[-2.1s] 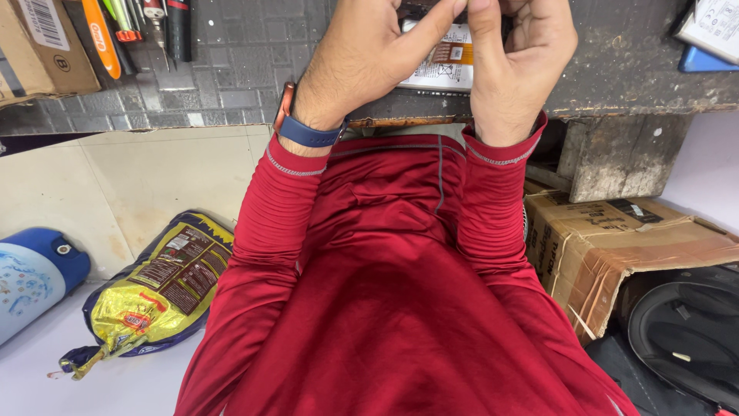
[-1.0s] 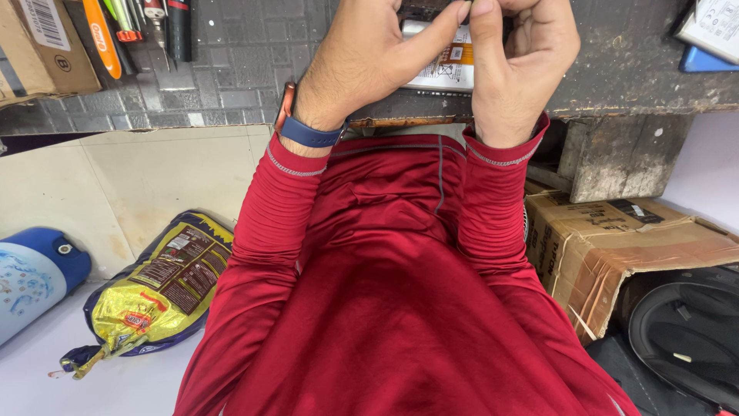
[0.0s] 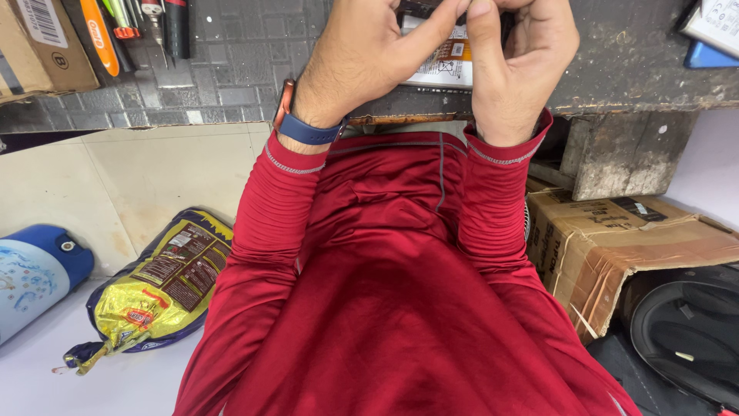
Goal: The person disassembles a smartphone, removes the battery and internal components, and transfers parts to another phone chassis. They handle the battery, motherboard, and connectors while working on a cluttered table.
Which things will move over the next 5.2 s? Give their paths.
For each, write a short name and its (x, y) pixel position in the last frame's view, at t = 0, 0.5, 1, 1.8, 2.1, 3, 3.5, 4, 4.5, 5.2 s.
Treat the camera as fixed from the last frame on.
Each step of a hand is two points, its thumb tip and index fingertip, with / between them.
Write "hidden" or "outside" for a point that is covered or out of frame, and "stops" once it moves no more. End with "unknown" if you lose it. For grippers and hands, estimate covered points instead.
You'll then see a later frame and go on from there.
blue phone motherboard: (425, 6) (439, 6) outside outside outside (392, 46) (395, 47) outside outside outside
tiny silver and black phone component: hidden hidden hidden hidden hidden (418, 91) hidden hidden hidden (490, 0)
right hand: outside/(489, 5) outside (622, 75)/(606, 75) (616, 17)/(629, 8) (560, 31)/(579, 9) (465, 88)/(480, 65) (414, 125)/(410, 103) (419, 126)/(415, 106) (423, 123)/(419, 114) (494, 23)/(502, 15)

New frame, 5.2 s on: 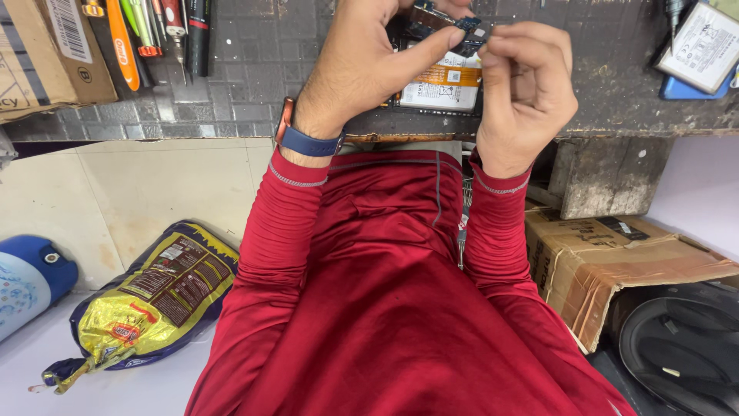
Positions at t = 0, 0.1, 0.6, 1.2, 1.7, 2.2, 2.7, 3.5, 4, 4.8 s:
blue phone motherboard: (446, 25) (445, 26) (441, 36) (438, 36) (440, 34) (439, 31) (437, 37) (435, 37) (434, 42) (442, 48)
tiny silver and black phone component: (486, 34) (485, 34) (479, 39) (476, 39) (480, 49) (475, 32) (474, 39) (470, 43) (467, 50) (473, 54)
left hand: (454, 35)/(455, 5) (456, 40)/(459, 5) (445, 45)/outside (440, 53)/(437, 23) (444, 44)/(445, 18) (444, 47)/(456, 9) (444, 53)/(457, 13) (448, 52)/(454, 23) (448, 58)/(449, 30) (445, 63)/(462, 34)
right hand: (489, 53)/(497, 46) (491, 49)/(502, 41) (482, 59)/(488, 50) (479, 55)/(487, 45) (483, 59)/(503, 43) (472, 61)/(485, 44) (464, 60)/(482, 45) (466, 59)/(479, 48) (457, 58)/(475, 48) (464, 61)/(482, 55)

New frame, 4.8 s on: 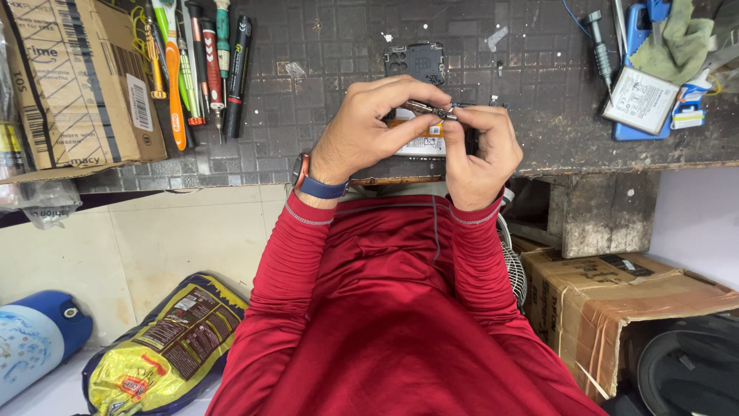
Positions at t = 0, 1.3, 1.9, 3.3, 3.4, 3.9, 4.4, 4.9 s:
tiny silver and black phone component: (451, 112) (446, 118) (450, 121) (450, 124) (450, 125) (450, 125) (441, 126) (454, 121)
right hand: (447, 118)/(461, 113) (441, 124)/(454, 124) (446, 122)/(459, 125) (448, 127)/(461, 126) (448, 127)/(461, 128) (447, 128)/(460, 128) (440, 129)/(452, 129) (449, 124)/(463, 125)

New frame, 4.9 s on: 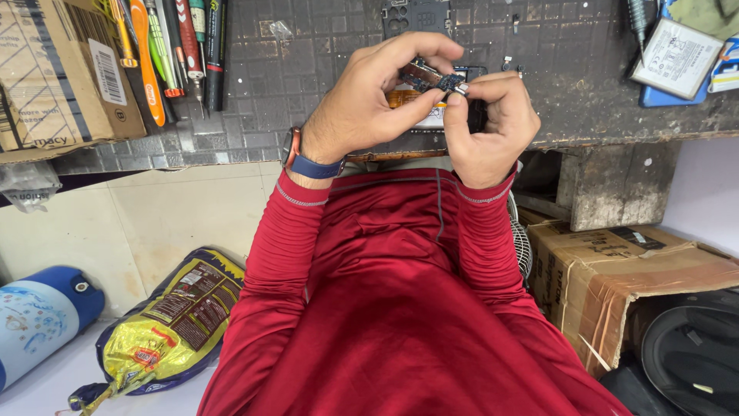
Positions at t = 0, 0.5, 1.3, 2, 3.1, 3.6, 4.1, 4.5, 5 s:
blue phone motherboard: (432, 79) (432, 79) (429, 74) (432, 79) (434, 90) (438, 83) (446, 76) (447, 77) (446, 87)
tiny silver and black phone component: (461, 88) (462, 89) (458, 80) (462, 89) (457, 101) (473, 86) (479, 84) (481, 82) (479, 88)
left hand: (440, 94)/(453, 46) (442, 93)/(451, 51) (442, 85)/(440, 56) (438, 95)/(439, 69) (435, 99)/(438, 85) (438, 99)/(455, 44) (444, 95)/(450, 57) (450, 97)/(446, 74) (444, 96)/(448, 64)
right hand: (455, 91)/(471, 91) (455, 92)/(472, 94) (450, 93)/(470, 80) (455, 90)/(472, 86) (450, 98)/(470, 93) (466, 94)/(485, 87) (473, 89)/(493, 76) (478, 91)/(500, 71) (465, 94)/(496, 79)

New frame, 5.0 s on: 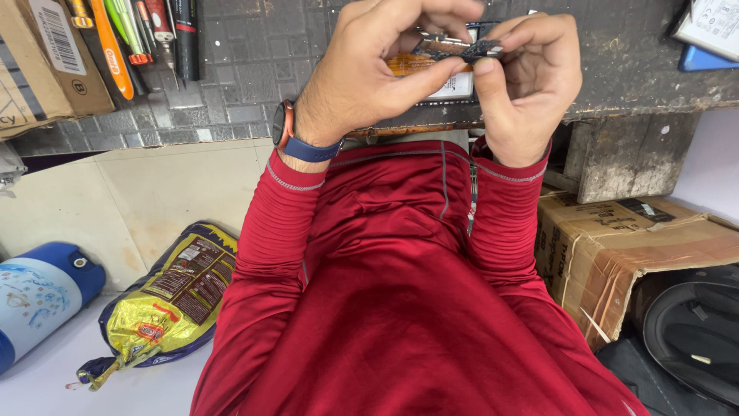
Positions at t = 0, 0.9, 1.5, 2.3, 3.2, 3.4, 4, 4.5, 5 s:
blue phone motherboard: (457, 49) (458, 61) stops
tiny silver and black phone component: (494, 50) (488, 64) (488, 62) (487, 61) (488, 62) (487, 62) (487, 63) (493, 59) (493, 59)
left hand: (454, 60)/(461, 20) (456, 69)/(467, 48) (449, 68)/(470, 50) (452, 67)/(471, 50) (453, 67)/(468, 51) (453, 67)/(468, 50) (453, 68)/(468, 52) (456, 66)/(474, 39) (446, 69)/(468, 44)
right hand: (478, 57)/(514, 39) (473, 71)/(503, 48) stops

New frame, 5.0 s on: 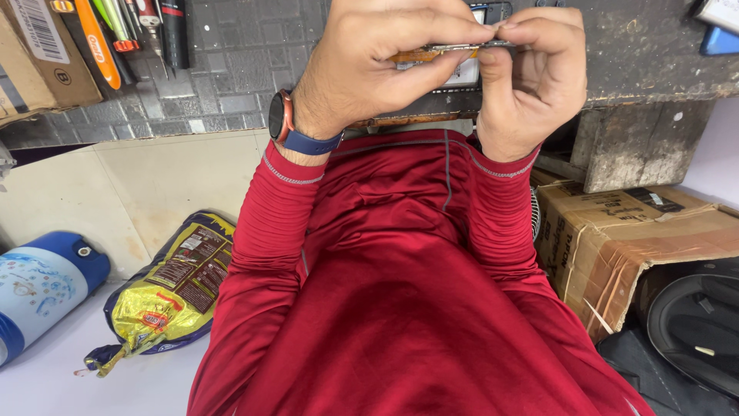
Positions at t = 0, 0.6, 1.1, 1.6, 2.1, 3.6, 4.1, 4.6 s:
blue phone motherboard: (466, 46) (464, 33) (461, 30) (460, 22) (459, 31) (450, 31) (466, 32) (475, 42)
tiny silver and black phone component: (500, 43) (505, 41) (505, 32) (555, 14) (551, 26) hidden hidden hidden
left hand: (450, 54)/(474, 27) (456, 46)/(470, 18) (462, 51)/(454, 23) (462, 21)/(453, 9) (460, 24)/(420, 40) unknown
right hand: (482, 45)/(514, 29) (488, 53)/(541, 25) (485, 46)/(521, 35) (558, 34)/(575, 15) (574, 35)/(567, 31) (499, 28)/(527, 27) (501, 39)/outside (506, 43)/(535, 32)

